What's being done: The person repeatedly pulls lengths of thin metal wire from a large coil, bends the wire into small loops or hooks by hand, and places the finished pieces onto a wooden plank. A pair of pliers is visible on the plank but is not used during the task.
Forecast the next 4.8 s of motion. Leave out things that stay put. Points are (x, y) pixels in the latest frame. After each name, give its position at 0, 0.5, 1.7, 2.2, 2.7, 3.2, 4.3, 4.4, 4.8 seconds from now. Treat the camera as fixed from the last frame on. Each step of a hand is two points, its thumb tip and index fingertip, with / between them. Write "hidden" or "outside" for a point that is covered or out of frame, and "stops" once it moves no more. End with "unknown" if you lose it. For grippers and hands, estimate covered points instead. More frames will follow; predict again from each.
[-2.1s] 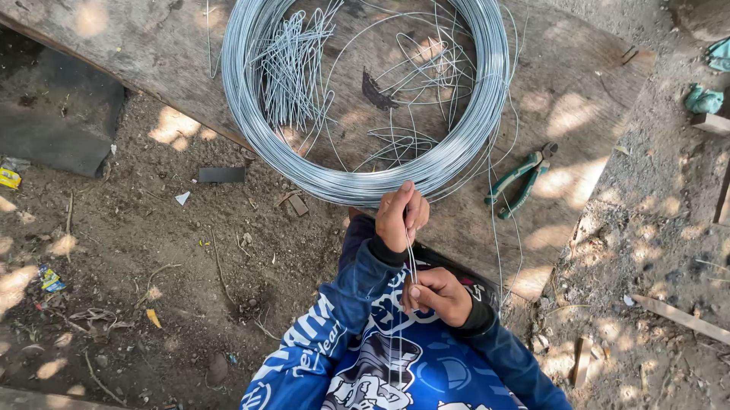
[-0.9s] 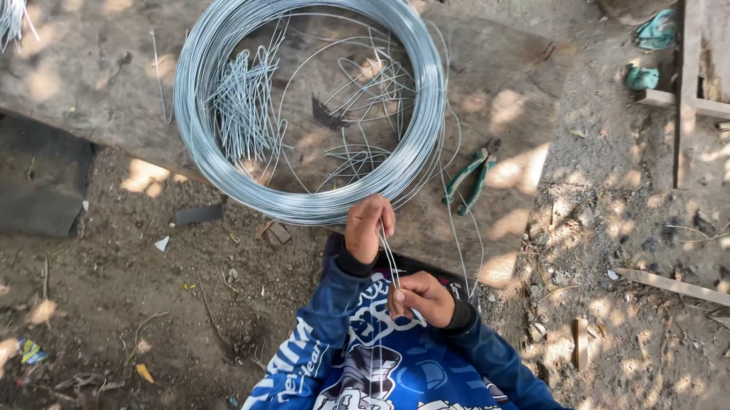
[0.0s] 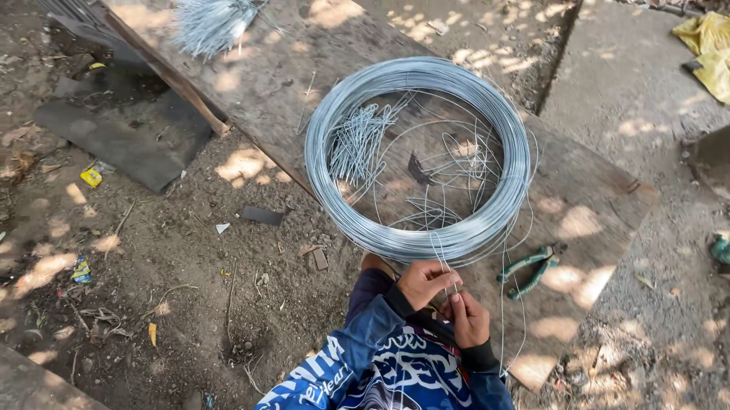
thin wire piece bent into a loop: (445, 268) (447, 265) (465, 266) (458, 266) (450, 262) (435, 261) (447, 264) (447, 264) (448, 275)
left hand: (457, 276)/(459, 281) (457, 276)/(450, 278) (460, 272)/(456, 281) (457, 275)/(459, 287) (455, 268)/(456, 274) (446, 268)/(443, 270) (453, 275)/(432, 289) (452, 276)/(432, 289) (452, 267)/(447, 280)
right hand: (456, 294)/(449, 313) (444, 300)/(448, 304) (442, 306)/(439, 297) (439, 302)/(440, 299) (451, 292)/(451, 297) (449, 290)/(451, 297) (451, 297)/(448, 302) (451, 298)/(451, 307) (453, 291)/(439, 303)

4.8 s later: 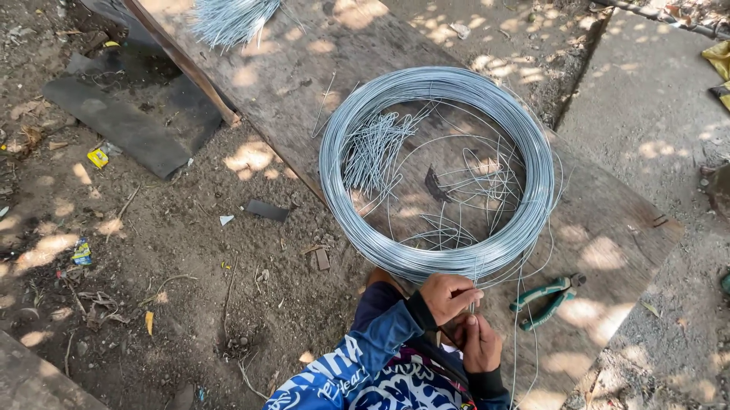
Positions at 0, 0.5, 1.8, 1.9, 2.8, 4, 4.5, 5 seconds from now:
thin wire piece bent into a loop: (472, 298) (474, 306) (461, 288) (462, 291) (466, 303) (465, 302) stops
left hand: (482, 292)/(473, 304) (491, 293)/(483, 306) (455, 239)/(457, 271) (454, 239)/(457, 272) (475, 256)/(470, 289) (477, 256)/(478, 284) (476, 259)/(478, 284) (475, 265)/(472, 289)
right hand: (474, 316)/(457, 326) (470, 321)/(460, 341) (465, 318)/(452, 342) (466, 318)/(453, 344) (468, 327)/(450, 351) (479, 332)/(443, 344) (472, 330)/(444, 346) (467, 332)/(456, 356)

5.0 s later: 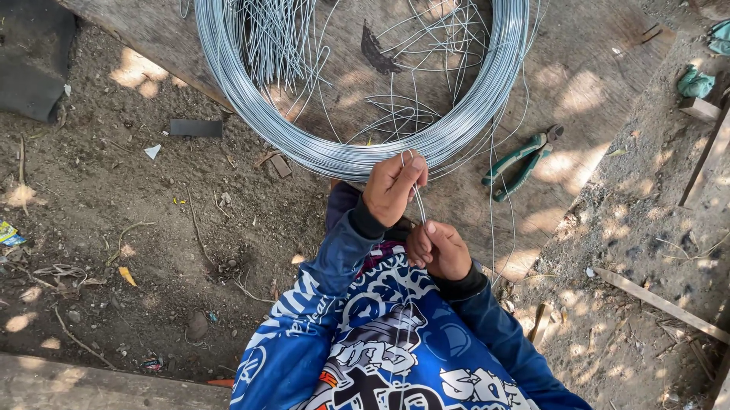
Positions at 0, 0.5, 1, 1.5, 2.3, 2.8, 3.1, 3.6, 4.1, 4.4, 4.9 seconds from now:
thin wire piece bent into a loop: (416, 192) (411, 164) hidden hidden hidden hidden hidden hidden hidden hidden hidden
thin wire piece bent into a loop: hidden hidden hidden (388, 110) (428, 205) (411, 220) (414, 223) (418, 225) (413, 221) (407, 214) (401, 215)
left hand: (418, 158)/(422, 186) (417, 179)/(410, 194) (347, 115)/(336, 109) (391, 102)/(386, 98) (427, 193)/(424, 190) (409, 169)/(422, 202) (418, 168)/(429, 207) (421, 171)/(432, 207) (413, 168)/(426, 202) (397, 166)/(421, 188) (390, 162)/(409, 201)
right hand: (429, 224)/(423, 252) (440, 207)/(420, 214) (422, 221)/(416, 223) (420, 221)/(413, 224) (443, 213)/(416, 240) (420, 235)/(399, 257) (410, 252)/(397, 261) (418, 252)/(412, 269) (417, 254)/(410, 268) (404, 238)/(405, 248) (399, 239)/(404, 252)

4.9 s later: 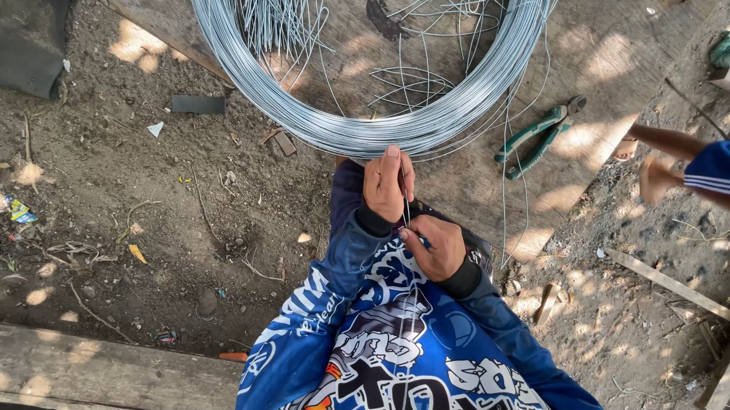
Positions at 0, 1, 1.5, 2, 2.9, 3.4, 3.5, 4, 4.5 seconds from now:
left hand: (393, 146)/(414, 188) (405, 142)/(427, 181) (403, 144)/(410, 177) (409, 147)/(411, 182) (409, 141)/(415, 184) (399, 139)/(418, 180) (404, 141)/(424, 175) (413, 143)/(419, 174) (438, 149)/(431, 181)
right hand: (403, 227)/(407, 240) (416, 224)/(415, 250) (404, 224)/(402, 227) (399, 230)/(402, 235) (404, 237)/(398, 260) (414, 233)/(407, 255) (414, 232)/(409, 253) (414, 227)/(412, 252) (409, 234)/(413, 257)

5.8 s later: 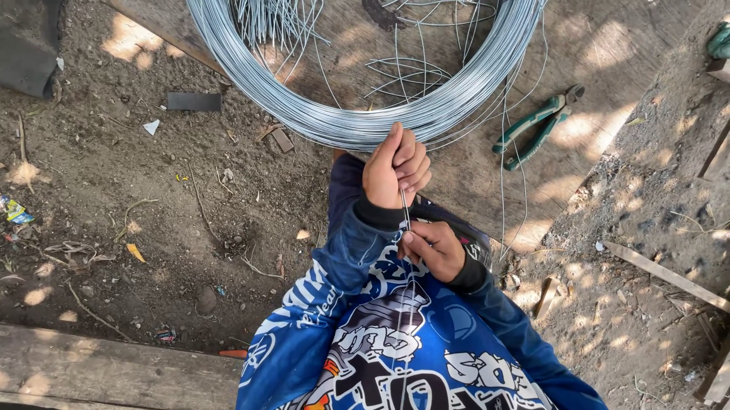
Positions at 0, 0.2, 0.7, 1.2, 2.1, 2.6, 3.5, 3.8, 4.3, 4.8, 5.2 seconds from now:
thin wire piece bent into a loop: (404, 196) (405, 196) (431, 161) hidden hidden hidden hidden hidden hidden hidden hidden
thin wire piece bent into a loop: hidden hidden hidden hidden hidden hidden hidden (410, 66) (421, 48) (408, 19) outside
left hand: (395, 122)/(397, 163) (395, 128)/(395, 171) (433, 161)/(444, 160) (331, 39)/(307, 2) (383, 71)/(381, 58) (385, 39)/(383, 40) (396, 60)/(397, 51) (401, 82)/(400, 80) (405, 54)/(405, 56) (393, 42)/(399, 17) (410, 7)/outside
right hand: (404, 233)/(408, 258) (407, 229)/(411, 254) (423, 199)/(416, 217) (433, 189)/(431, 197) (431, 190)/(428, 200) (430, 191)/(429, 200) (431, 190)/(429, 199) (430, 191)/(428, 199) (432, 189)/(429, 199) (429, 191)/(431, 200) (427, 194)/(429, 202)

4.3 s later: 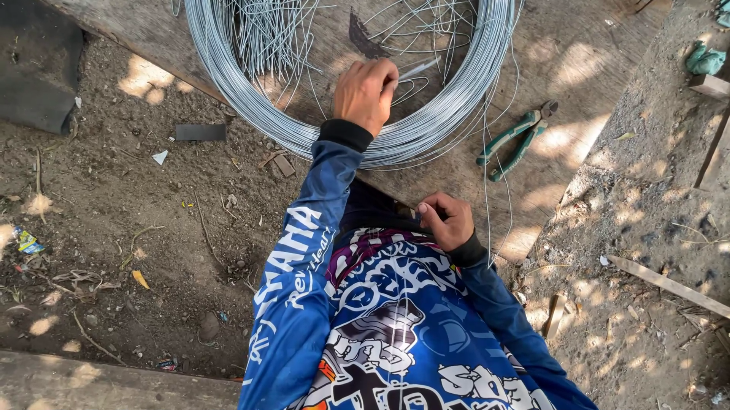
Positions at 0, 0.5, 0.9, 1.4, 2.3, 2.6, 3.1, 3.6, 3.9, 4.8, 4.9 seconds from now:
thin wire piece bent into a loop: (405, 75) (389, 51) (394, 34) (410, 170) (409, 208) (402, 207) (404, 208) (396, 207) (397, 207) (386, 207) (386, 207)
left hand: (391, 81)/(390, 83) (377, 71)/(380, 49) (382, 41)/(385, 34) (391, 127)/(394, 143) (424, 170)/(431, 173) (407, 161)/(417, 165) (400, 155)/(409, 176) (383, 148)/(398, 175) (385, 151)/(400, 175) (364, 156)/(384, 177) (363, 155)/(383, 176)
right hand: (422, 203)/(420, 212) (420, 205)/(422, 214) (417, 208)/(420, 216) (444, 211)/(409, 203) (405, 226)/(397, 243) (408, 232)/(398, 214) (396, 240)/(401, 219) (393, 238)/(395, 235) (392, 241)/(400, 238) (391, 233)/(392, 252) (392, 233)/(392, 251)

